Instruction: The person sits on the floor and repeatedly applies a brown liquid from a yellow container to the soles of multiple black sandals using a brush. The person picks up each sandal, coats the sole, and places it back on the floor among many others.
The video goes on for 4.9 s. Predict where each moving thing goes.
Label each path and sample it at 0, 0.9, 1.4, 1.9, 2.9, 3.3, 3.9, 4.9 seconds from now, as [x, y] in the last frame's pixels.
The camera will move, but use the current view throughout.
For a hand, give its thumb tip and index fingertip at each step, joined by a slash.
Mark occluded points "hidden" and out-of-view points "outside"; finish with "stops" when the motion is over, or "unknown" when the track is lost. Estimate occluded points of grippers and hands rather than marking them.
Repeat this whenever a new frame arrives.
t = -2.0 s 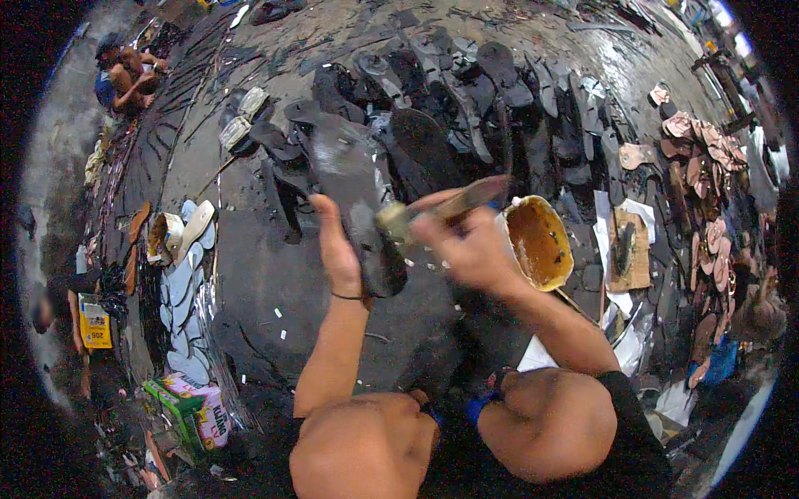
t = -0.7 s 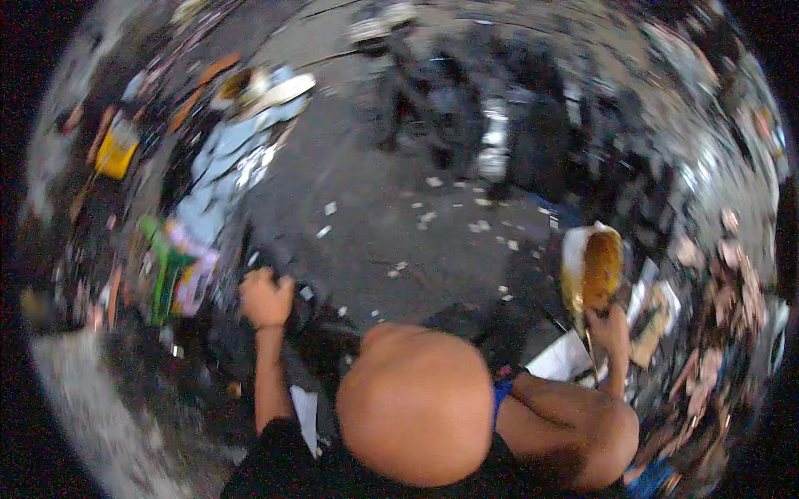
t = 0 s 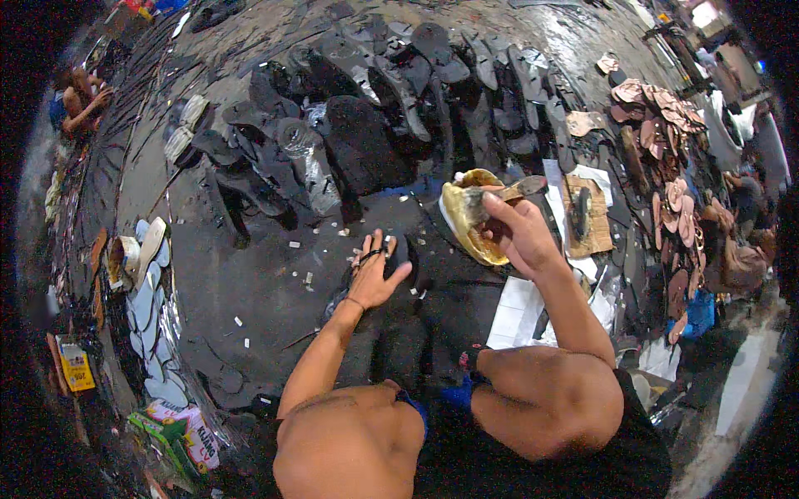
wooden-handled glue brush: [496, 197] [401, 207] [385, 213] [342, 256] [518, 148] [535, 174] [519, 239] [470, 200]
black sandal: [378, 271] [335, 223] [324, 188] [310, 185] [513, 80] [516, 94] stops
black sandal: hidden hidden hidden hidden hidden hidden [241, 399] [398, 245]
left hand: [405, 267]/[389, 241] [331, 240]/[349, 224] [288, 206]/[337, 191] [279, 209]/[331, 197] [229, 288]/[213, 280] [223, 382]/[207, 387] [240, 368]/[230, 368] [389, 241]/[407, 232]
right hand: [484, 199]/[474, 190] [374, 222]/[371, 216] [368, 223]/[369, 206] [340, 250]/[338, 236] [508, 135]/[501, 144] [519, 169]/[518, 172] [513, 238]/[527, 234] [441, 218]/[445, 200]

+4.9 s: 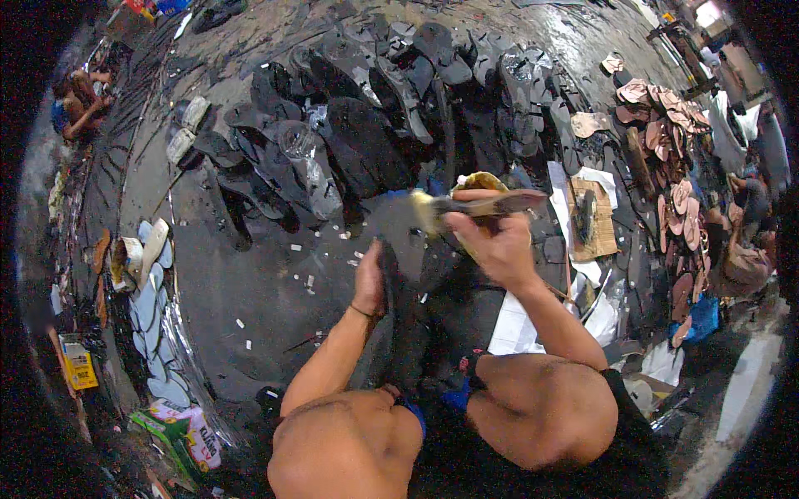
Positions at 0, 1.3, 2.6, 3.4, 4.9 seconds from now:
wooden-handled glue brush: [474, 206] [387, 221] [409, 222] [537, 240] [425, 168]
black sandal: [402, 249] [311, 198] [244, 147] [237, 162] [237, 162]
black sandal: hidden hidden hidden [241, 354] [385, 251]
left hand: [393, 246]/[411, 236] [272, 215]/[322, 203] [219, 179]/[243, 165] [247, 359]/[231, 360] [332, 245]/[350, 230]
right hand: [445, 224]/[450, 206] [375, 237]/[378, 226] [404, 228]/[405, 219] [525, 244]/[545, 237] [396, 193]/[399, 180]

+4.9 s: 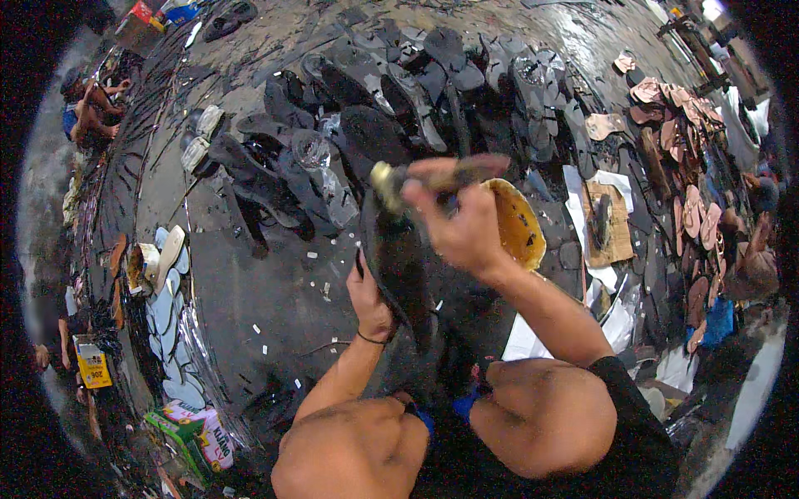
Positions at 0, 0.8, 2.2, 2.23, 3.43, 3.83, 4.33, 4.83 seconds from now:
wooden-handled glue brush: [437, 178] [415, 212] [478, 215] [478, 217] [523, 255] [513, 244] [520, 276] [493, 201]
black sandal: [399, 259] [341, 192] [334, 155] [322, 134] hidden hidden hidden hidden
black sandal: hidden hidden hidden hidden hidden hidden [409, 320] [410, 264]
left hand: [346, 254]/[365, 239] [304, 209]/[361, 199] [321, 173]/[337, 153] [316, 151]/[330, 128] [400, 352]/[398, 331] [394, 335]/[395, 318] [427, 341]/[421, 308] [378, 241]/[403, 236]
right hand: [408, 204]/[411, 190] [391, 231]/[391, 215] [455, 220]/[453, 211] [462, 225]/[460, 216] [516, 272]/[520, 261] [502, 258]/[510, 245] [507, 286]/[512, 279] [466, 216]/[471, 194]

